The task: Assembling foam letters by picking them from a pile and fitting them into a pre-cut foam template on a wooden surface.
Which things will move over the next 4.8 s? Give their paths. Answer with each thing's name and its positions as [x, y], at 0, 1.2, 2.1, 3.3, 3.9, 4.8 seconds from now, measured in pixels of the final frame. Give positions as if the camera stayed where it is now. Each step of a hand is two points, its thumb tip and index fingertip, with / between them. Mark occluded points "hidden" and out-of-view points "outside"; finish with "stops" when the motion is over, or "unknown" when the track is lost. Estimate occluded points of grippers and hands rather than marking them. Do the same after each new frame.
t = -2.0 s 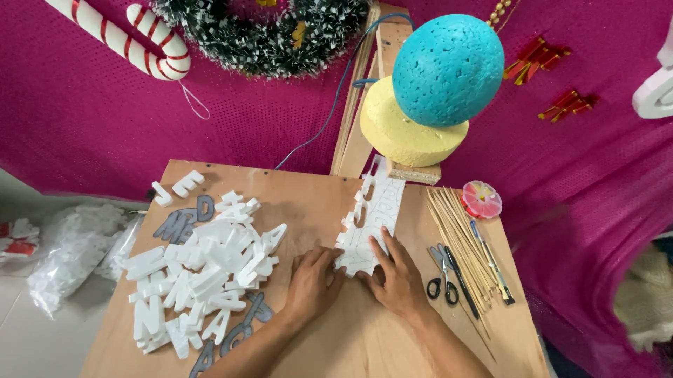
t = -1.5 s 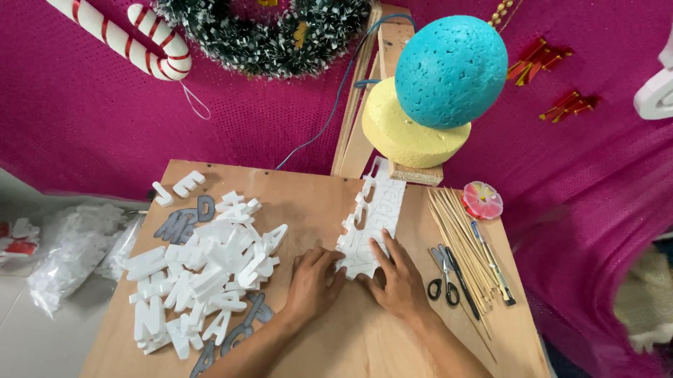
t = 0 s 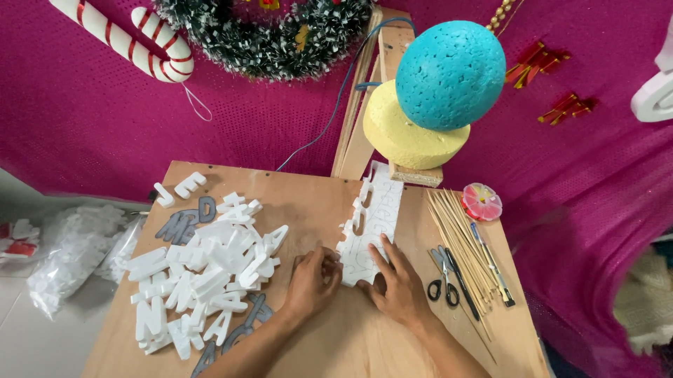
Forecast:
left hand: [339, 269]/[334, 261] [336, 270]/[333, 265] [336, 266]/[332, 267] [347, 298]/[336, 276] stops

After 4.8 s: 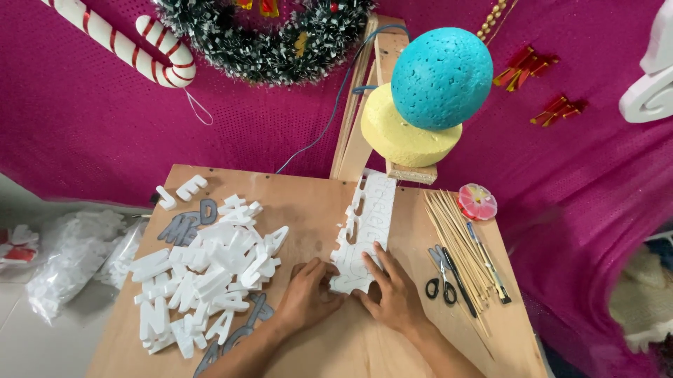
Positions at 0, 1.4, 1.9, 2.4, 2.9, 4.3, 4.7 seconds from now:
left hand: [343, 297]/[335, 276] [336, 292]/[331, 277] [334, 290]/[330, 275] [331, 288]/[329, 273] [333, 284]/[328, 270] [334, 291]/[328, 275] [334, 292]/[328, 276]

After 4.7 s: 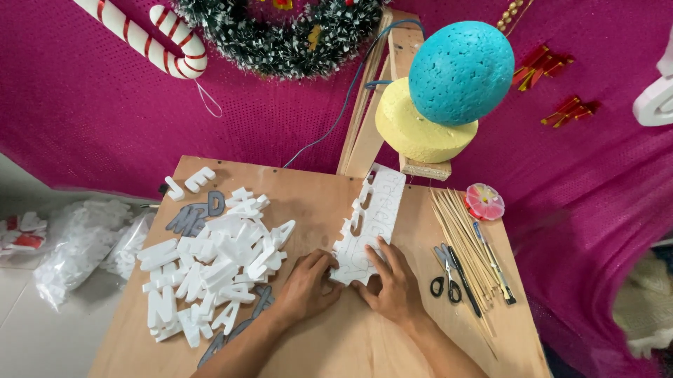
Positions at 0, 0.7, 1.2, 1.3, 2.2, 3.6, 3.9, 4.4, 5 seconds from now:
left hand: [339, 287]/[334, 271] [338, 284]/[335, 269] [337, 282]/[335, 267] [337, 281]/[336, 267] stops

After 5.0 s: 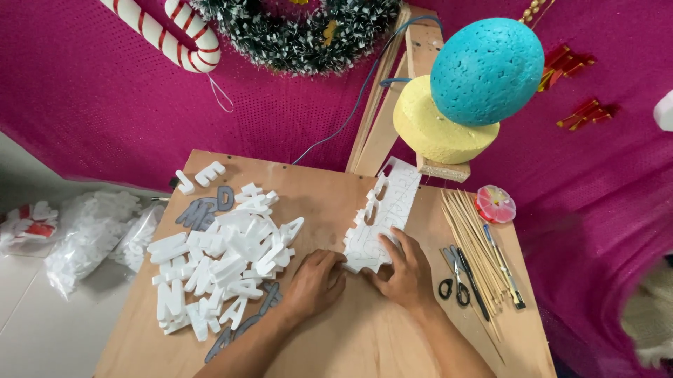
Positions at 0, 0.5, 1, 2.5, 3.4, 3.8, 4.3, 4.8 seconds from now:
right hand: [364, 267]/[381, 236] [364, 267]/[381, 234] [364, 266]/[382, 234] [373, 269]/[385, 232] [377, 267]/[385, 233] stops

